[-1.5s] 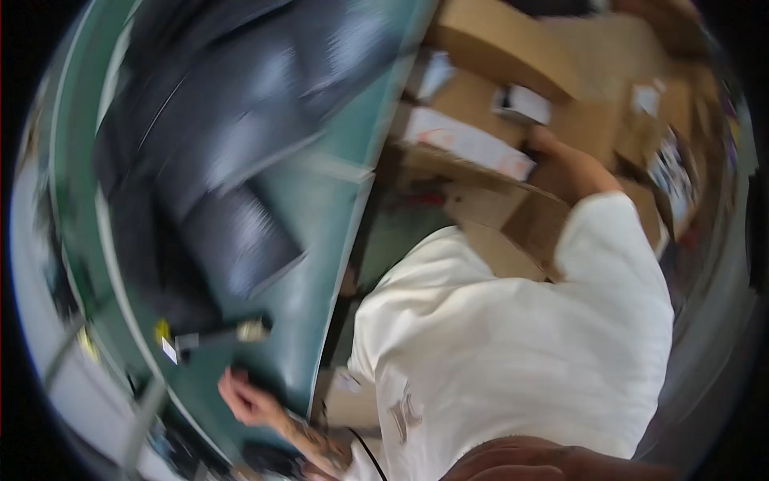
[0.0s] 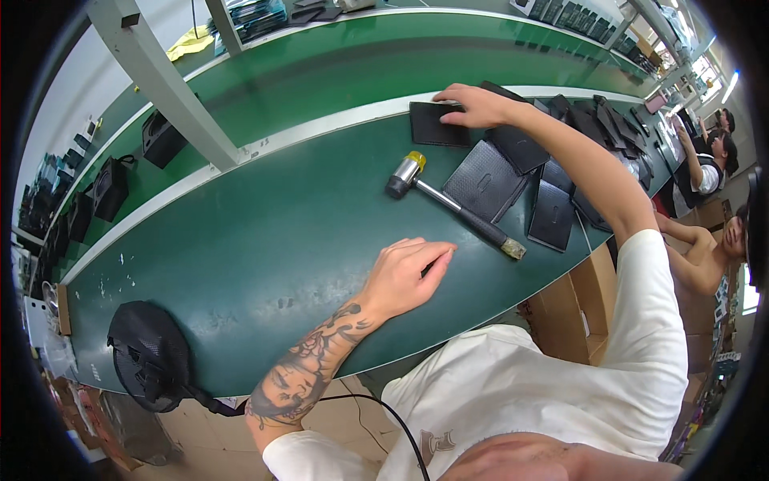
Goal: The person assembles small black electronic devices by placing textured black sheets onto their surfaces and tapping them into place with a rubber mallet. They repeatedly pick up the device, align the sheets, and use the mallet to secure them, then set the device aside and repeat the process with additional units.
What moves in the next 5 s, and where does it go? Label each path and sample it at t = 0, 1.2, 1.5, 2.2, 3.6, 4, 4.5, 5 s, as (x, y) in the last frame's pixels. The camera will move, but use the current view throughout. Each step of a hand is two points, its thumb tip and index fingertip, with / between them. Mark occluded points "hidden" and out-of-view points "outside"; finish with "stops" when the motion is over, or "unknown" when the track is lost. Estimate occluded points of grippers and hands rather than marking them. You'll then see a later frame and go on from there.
black mesh speaker grille: (439, 124) (483, 282) (483, 282) (480, 306) (473, 222) (461, 225) (463, 223) (463, 229)
black mesh speaker grille: hidden (485, 120) (473, 134) (463, 106) (458, 131) stops
left hand: (445, 257)/(451, 248) (439, 257)/(448, 241) (433, 269)/(446, 248) (443, 343)/(465, 331) (423, 205)/(427, 192) (420, 222)/(428, 207) (424, 246)/(427, 221) (429, 238)/(437, 216)
right hand: (443, 123)/(437, 99) (503, 168)/(530, 80) (510, 178)/(534, 91) (541, 168)/(579, 93) (474, 266)/(463, 204) (471, 267)/(455, 206) (461, 263)/(468, 207) (466, 270)/(453, 215)

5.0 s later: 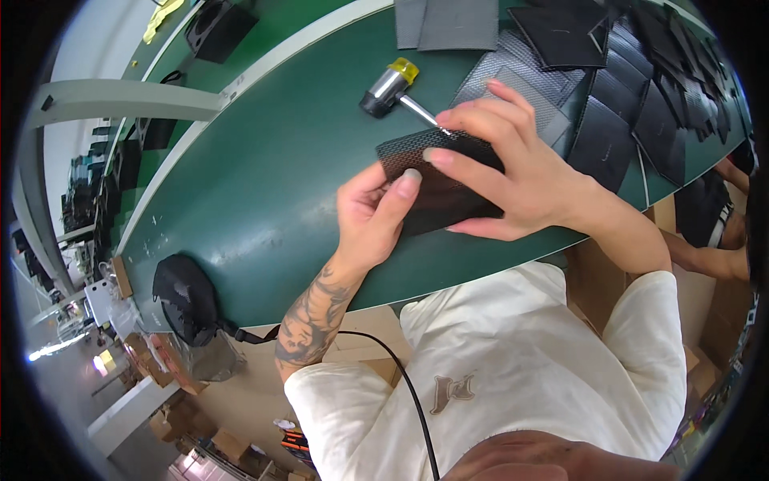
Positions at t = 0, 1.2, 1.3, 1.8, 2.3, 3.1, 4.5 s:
black mesh speaker grille: (442, 180) (440, 173) (450, 164) (451, 153) (448, 145) (448, 162) (361, 260)
black portable speaker: (220, 30) (220, 30) (220, 30) outside outside (277, 178) (357, 247)
left hand: (407, 183)/(424, 148) (381, 164)/(411, 138) (308, 136)/(351, 92) outside outside (295, 241)/(265, 207) (352, 273)/(312, 217)
right hand: (466, 218)/(426, 161) (456, 222)/(436, 150) (456, 220)/(447, 136) (457, 233)/(442, 131) (468, 229)/(453, 124) (454, 221)/(444, 112) (420, 302)/(361, 244)

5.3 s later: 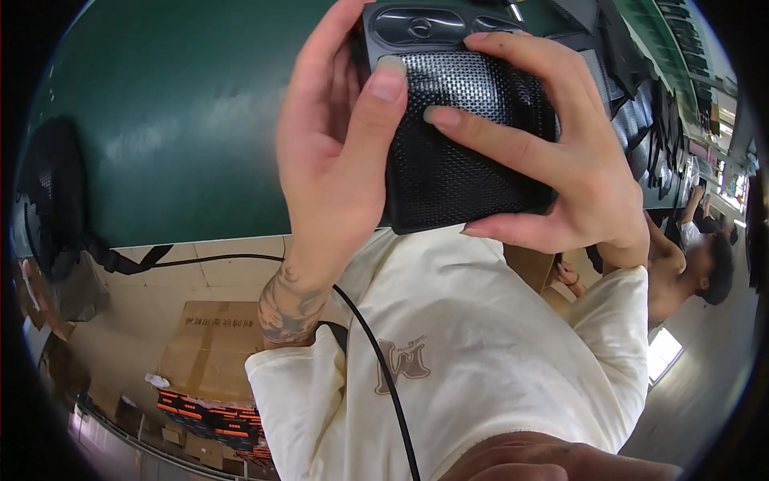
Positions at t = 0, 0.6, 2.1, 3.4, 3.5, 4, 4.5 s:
black mesh speaker grille: (469, 138) (464, 139) (446, 132) (486, 150) (489, 154) (481, 149) (473, 145)
black portable speaker: (463, 120) (456, 118) (442, 111) (494, 78) (495, 83) (496, 97) (481, 79)
left hand: (396, 58)/outside (366, 39)/(372, 5) (428, 210)/(324, 67) (468, 141)/outside (475, 149)/outside (487, 170)/outside (451, 137)/outside
right hand: (481, 226)/(452, 117) (480, 229)/(447, 130) (473, 218)/(464, 73) (520, 158)/(565, 47) (502, 160)/(572, 59) (494, 178)/(566, 73) (484, 150)/(545, 63)

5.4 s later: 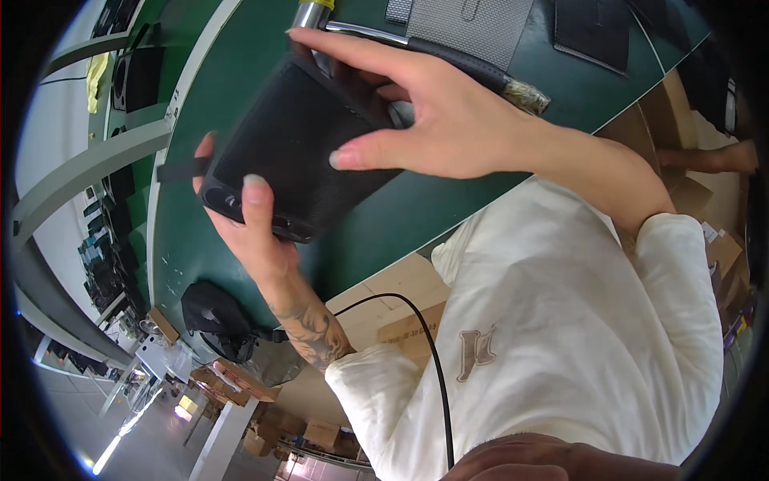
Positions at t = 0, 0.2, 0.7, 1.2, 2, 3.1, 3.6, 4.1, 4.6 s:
rubber mallet with yellow tip: (415, 46) (415, 46) (363, 51) (355, 149) (278, 227) (534, 89) (352, 83) (379, 168) (379, 168)
black mesh speaker grille: (306, 150) (298, 154) (269, 163) (284, 161) (299, 167) (275, 154) hidden hidden hidden
black portable speaker: (300, 150) (295, 153) (277, 162) (286, 160) (303, 154) (294, 143) (232, 180) (221, 213) (263, 192)
left hand: (252, 174)/(218, 136) (228, 179)/(216, 153) (218, 185)/(206, 164) (223, 179)/(212, 155) (228, 179)/(218, 154) (321, 166)/(240, 95) (254, 195)/(161, 126) (146, 328)/(121, 156) (136, 245)/(141, 98)
right hand: (344, 158)/(303, 44) (339, 147)/(310, 54) (385, 40)/(333, 9) (398, 147)/(308, 126) (315, 213)/(241, 194) (553, 111)/(531, 65) (415, 101)/(366, 78) (340, 176)/(272, 118) (304, 221)/(137, 222)

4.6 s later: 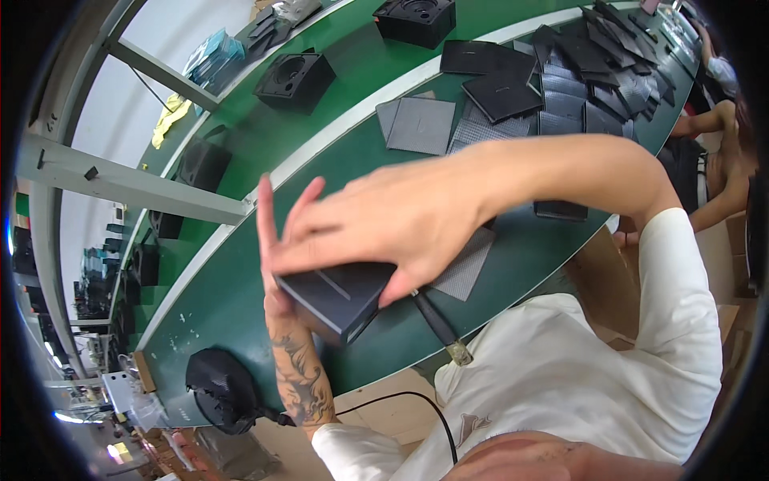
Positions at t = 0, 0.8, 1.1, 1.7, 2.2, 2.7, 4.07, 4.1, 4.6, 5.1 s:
black mesh speaker grille: (464, 265) (464, 265) (464, 265) (464, 265) (453, 261) (393, 306) (357, 332) (358, 332) (358, 332) (362, 327)
black portable speaker: (339, 286) (390, 41) (387, 47) hidden hidden hidden hidden hidden hidden hidden
black portable speaker: (415, 19) (415, 19) (298, 100) (259, 283) (348, 332) (359, 339) (359, 339) (359, 339) (346, 340) (350, 334)
left hand: (273, 277)/(266, 181) (307, 250)/(308, 237) (310, 251)/(312, 240) (215, 310)/(214, 283) (312, 340)/(283, 313) (382, 321)/(335, 266) (265, 388)/(257, 350) (266, 389)/(254, 355) (306, 351)/(300, 316) (296, 325)/(296, 296)
right hand: (391, 298)/(285, 262) (312, 33)/(311, 6) (302, 85)/(316, 56) (284, 337)/(247, 248) (495, 256)/(426, 250) (401, 296)/(388, 309) (400, 351)/(333, 352) (400, 352)/(334, 353) (401, 354)/(337, 344) (402, 357)/(339, 348)

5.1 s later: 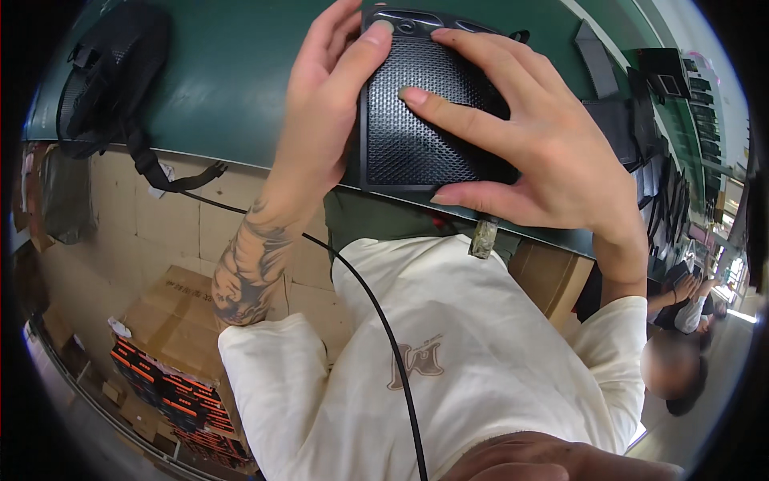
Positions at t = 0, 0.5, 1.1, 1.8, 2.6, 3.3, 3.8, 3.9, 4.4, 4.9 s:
black mesh speaker grille: (439, 112) (431, 118) (440, 120) (439, 121) (429, 105) (477, 120) (467, 133) (454, 113) (412, 46) (383, 7)
black portable speaker: (435, 102) (429, 106) (437, 106) (434, 105) (423, 83) (502, 71) (512, 92) (500, 85) (504, 73) (405, 6)
left hand: (355, 20)/(371, 4) (354, 33)/(356, 1) (363, 31)/(366, 5) (359, 39)/(375, 12) (374, 91)/(317, 17) (449, 118)/outside (476, 130)/outside (466, 106)/outside (425, 109)/(342, 7) outside
right hand: (460, 195)/(416, 100) (454, 193)/(411, 106) (463, 207)/(417, 117) (465, 207)/(420, 118) (476, 153)/(518, 40) (506, 124)/(541, 38) (501, 142)/(526, 23) (493, 129)/(516, 28) (500, 123)/(518, 56) (476, 153)/(495, 97)

